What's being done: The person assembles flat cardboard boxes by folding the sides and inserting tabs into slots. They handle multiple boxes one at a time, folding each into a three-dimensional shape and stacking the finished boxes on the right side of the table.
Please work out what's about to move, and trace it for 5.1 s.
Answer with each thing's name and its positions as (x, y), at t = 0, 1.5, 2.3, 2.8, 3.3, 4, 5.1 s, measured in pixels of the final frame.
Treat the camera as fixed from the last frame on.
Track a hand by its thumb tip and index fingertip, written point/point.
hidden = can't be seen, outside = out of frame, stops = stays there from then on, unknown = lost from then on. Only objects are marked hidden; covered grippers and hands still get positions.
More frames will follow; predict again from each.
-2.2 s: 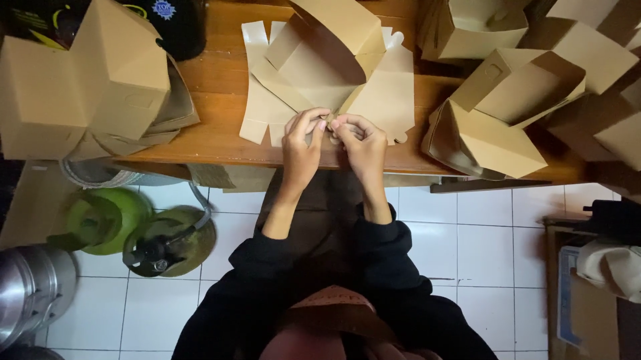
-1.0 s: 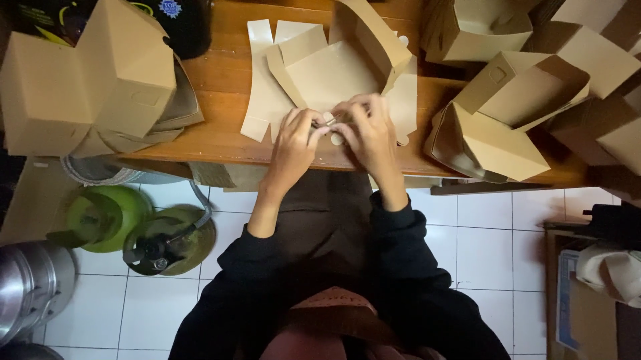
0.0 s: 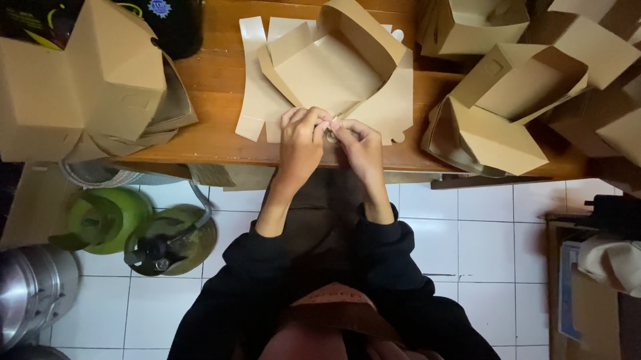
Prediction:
brown cardboard box with lid: (330, 65) (326, 63) (329, 61) (331, 61) (334, 59) (344, 70) (328, 74)
left hand: (327, 123)/(328, 122) (324, 124)/(338, 117) (333, 126)/(334, 118) (324, 119)/(327, 122) (340, 124)/(326, 120) (320, 155)/(329, 115) (382, 108)/(381, 115)
right hand: (332, 123)/(331, 124) (333, 122)/(332, 116) (354, 114)/(353, 109) (333, 113)/(338, 114) (344, 111)/(345, 106) (379, 116)/(381, 101) (351, 147)/(353, 133)

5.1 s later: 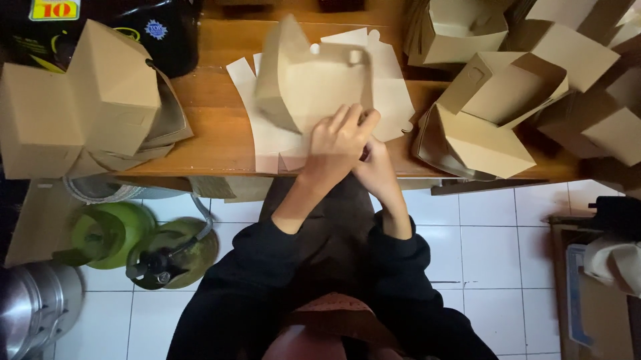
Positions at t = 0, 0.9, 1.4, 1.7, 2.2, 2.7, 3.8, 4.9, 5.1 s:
brown cardboard box with lid: (314, 85) (271, 98) (277, 101) (276, 100) (277, 100) (274, 102) (267, 106) (330, 130) (320, 133)
left hand: (366, 116)/(366, 122) (326, 99)/(333, 99) (328, 105)/(328, 105) (330, 108)/(333, 107) (330, 111)/(334, 109) (323, 110)/(329, 106) (317, 133)/(324, 118) (255, 117)/(239, 81) (258, 82)/(278, 59)
right hand: (341, 155)/(343, 141) (341, 121)/(339, 120) (338, 113)/(335, 118) (338, 112)/(335, 115) (337, 114)/(335, 116) (337, 119)/(340, 118) (333, 129)/(331, 116) (407, 93)/(389, 75) (396, 89)/(375, 75)

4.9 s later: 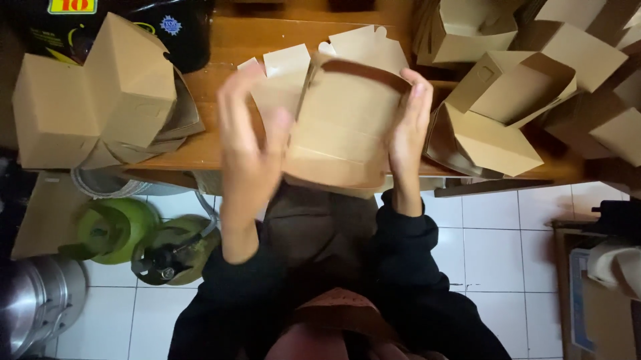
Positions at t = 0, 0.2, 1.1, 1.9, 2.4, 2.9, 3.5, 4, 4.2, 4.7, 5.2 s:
brown cardboard box with lid: (344, 125) (337, 128) (330, 137) (343, 136) (332, 136) (333, 143) (326, 154) (328, 142) (329, 139) (330, 129) (317, 101)
left hand: (276, 109)/(262, 73) (277, 76)/(296, 54) (293, 85)/(294, 71) (323, 102)/(320, 83) (294, 85)/(298, 87) (306, 87)/(307, 99) (308, 90)/(315, 101) (284, 81)/(302, 98) (281, 84)/(292, 101) (285, 89)/(287, 89) (273, 76)/(282, 76)
right hand: (422, 89)/(403, 72) (412, 84)/(390, 71) (369, 89)/(369, 95) (313, 126)/(317, 109) (385, 98)/(378, 101) (374, 81)/(362, 85) (356, 89)/(349, 89) (388, 90)/(380, 89) (383, 99)/(376, 95) (402, 89)/(383, 71) (366, 106)/(358, 119)

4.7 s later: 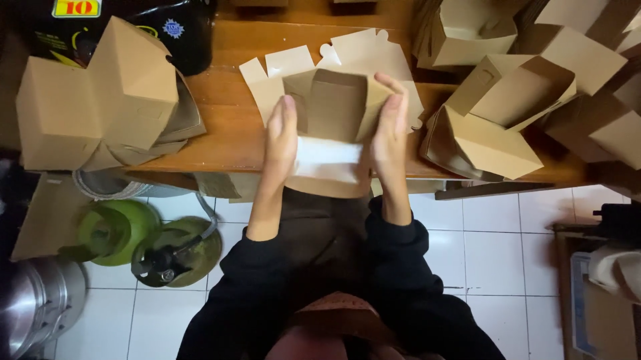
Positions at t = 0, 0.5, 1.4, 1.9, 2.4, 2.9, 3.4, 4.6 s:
brown cardboard box with lid: (332, 133) (319, 106) (331, 95) (207, 131) stops
stack of nested cardboard boxes: (496, 117) (496, 117) (496, 117) (496, 117) (496, 117) (382, 91) (349, 86) (327, 53)
left hand: (287, 94)/(289, 93) (275, 81)/(283, 80) (295, 86)/(284, 76) (342, 125)/(335, 94) (350, 148)/(336, 112) (332, 143)/(315, 94) (294, 127)/(258, 79) (270, 6)/outside
right hand: (402, 93)/(383, 75) (367, 110)/(359, 123) (364, 90)/(376, 82) (420, 160)/(431, 142) (444, 159)/(480, 128) (400, 141)/(420, 120) (372, 123)/(400, 82) outside/(385, 6)

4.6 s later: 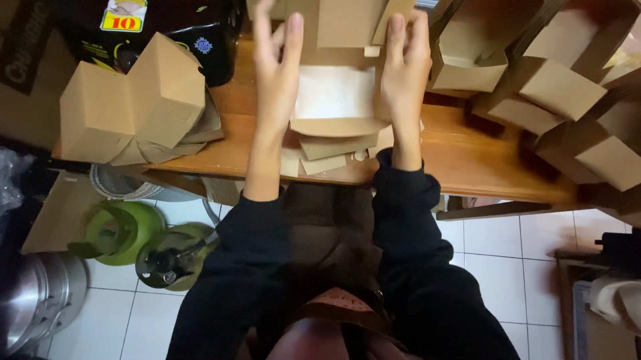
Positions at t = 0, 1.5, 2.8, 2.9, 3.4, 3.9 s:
brown cardboard box with lid: (337, 146) hidden (353, 52) (354, 48) (356, 59) (355, 58)
stack of nested cardboard boxes: (340, 65) (340, 117) (345, 122) (345, 120) (344, 126) (346, 125)
left hand: (297, 21)/outside (309, 105)/(308, 107) (314, 107)/(282, 76) (313, 109)/(306, 92) (306, 100)/(310, 92) (328, 91)/(304, 75)
right hand: (399, 20)/(393, 27) (371, 107)/(372, 113) (392, 103)/(402, 99) (393, 101)/(402, 94) (401, 110)/(402, 106) (392, 91)/(406, 74)

